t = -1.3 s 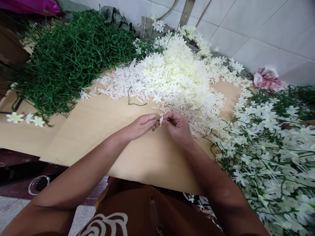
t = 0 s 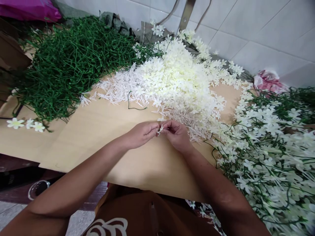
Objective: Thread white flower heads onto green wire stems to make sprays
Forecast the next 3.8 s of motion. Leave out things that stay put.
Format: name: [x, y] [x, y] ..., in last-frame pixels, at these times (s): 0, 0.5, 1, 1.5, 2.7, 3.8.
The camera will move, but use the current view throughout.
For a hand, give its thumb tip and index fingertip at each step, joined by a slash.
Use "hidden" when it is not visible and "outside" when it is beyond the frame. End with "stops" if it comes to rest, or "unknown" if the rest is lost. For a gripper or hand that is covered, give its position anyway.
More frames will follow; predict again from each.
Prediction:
green stem spray with white flowers: [160, 129] [173, 124] hidden hidden hidden hidden
left hand: [161, 129]/[157, 136] [157, 117]/[158, 119] [146, 113]/[149, 113] [146, 110]/[149, 109] [159, 106]/[159, 107] [163, 106]/[162, 105]
right hand: [157, 131]/[163, 131] [183, 123]/[187, 123] [199, 94]/[192, 96] [170, 112]/[168, 114] [168, 108]/[166, 110] [166, 108]/[168, 110]

